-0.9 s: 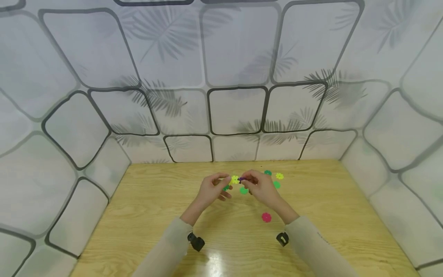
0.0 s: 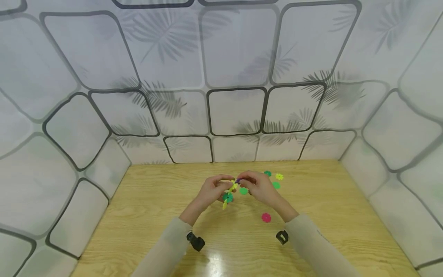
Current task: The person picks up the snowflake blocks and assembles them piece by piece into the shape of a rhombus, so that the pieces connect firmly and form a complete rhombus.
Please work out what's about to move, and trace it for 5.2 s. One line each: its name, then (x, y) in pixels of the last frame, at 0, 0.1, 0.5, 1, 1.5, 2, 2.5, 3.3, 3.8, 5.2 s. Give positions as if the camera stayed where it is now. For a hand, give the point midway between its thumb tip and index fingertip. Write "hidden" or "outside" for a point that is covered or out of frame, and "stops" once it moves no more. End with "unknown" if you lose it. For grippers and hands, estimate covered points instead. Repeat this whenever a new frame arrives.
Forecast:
brown snowflake block: (251, 192) (251, 192) (251, 192) (251, 192) (251, 192) (251, 192) (251, 192) (251, 192) (250, 193) (243, 179)
right hand: (238, 181) (238, 181) (237, 180) (240, 179) (247, 183) (252, 188) (253, 191) (252, 192) (253, 192) (245, 176)

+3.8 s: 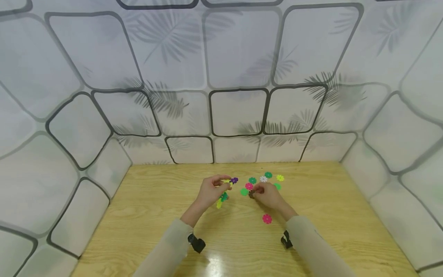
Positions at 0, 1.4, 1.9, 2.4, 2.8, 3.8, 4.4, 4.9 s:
brown snowflake block: (251, 194) (244, 179) (243, 177) (241, 177) (241, 178) (239, 178) stops
right hand: (253, 193) (246, 177) (244, 176) (242, 176) (243, 176) (241, 176) (245, 174) (246, 185)

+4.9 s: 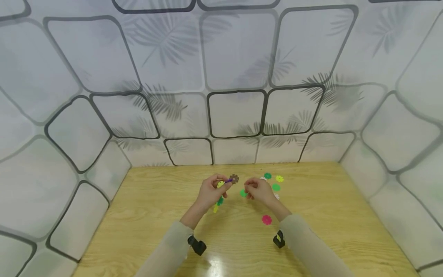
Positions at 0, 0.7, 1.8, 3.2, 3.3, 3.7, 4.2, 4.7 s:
light green snowflake block: (244, 193) (244, 193) (245, 194) (244, 182) (243, 181) stops

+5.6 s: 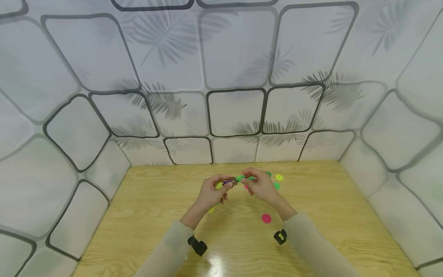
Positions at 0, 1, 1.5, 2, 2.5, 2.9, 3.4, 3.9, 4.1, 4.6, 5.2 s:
right hand: (240, 179) (238, 180) (239, 180) (238, 181) (237, 183) (237, 183) (247, 182) (249, 185) stops

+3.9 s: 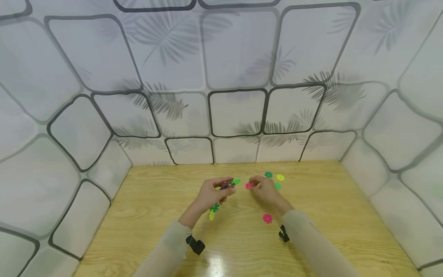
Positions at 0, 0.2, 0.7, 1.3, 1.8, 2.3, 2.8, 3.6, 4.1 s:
right hand: (250, 185) (249, 186) (248, 185) (248, 186) (250, 188) (251, 185) (248, 179) (243, 177) (244, 177)

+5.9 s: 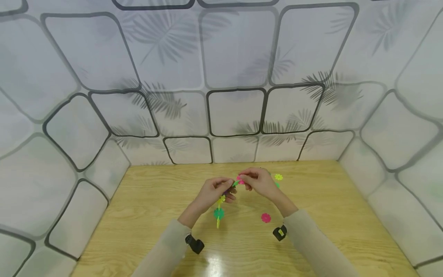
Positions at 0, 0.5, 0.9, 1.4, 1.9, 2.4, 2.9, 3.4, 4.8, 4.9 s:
yellow and green snowflake block chain: (219, 210) (229, 220) (233, 223) (233, 222) (232, 219) stops
purple snowflake block: (226, 193) (229, 199) (231, 204) (229, 202) stops
pink snowflake block: (241, 180) (238, 183) (238, 184) (235, 182) stops
white snowflake block: hidden hidden hidden (273, 196) (273, 196) (273, 196) (273, 196) (273, 195) (263, 188) (261, 187)
right hand: (239, 176) (238, 179) (238, 179) (250, 177) (263, 181) (270, 188) (273, 192) (273, 194) (263, 189) (262, 188)

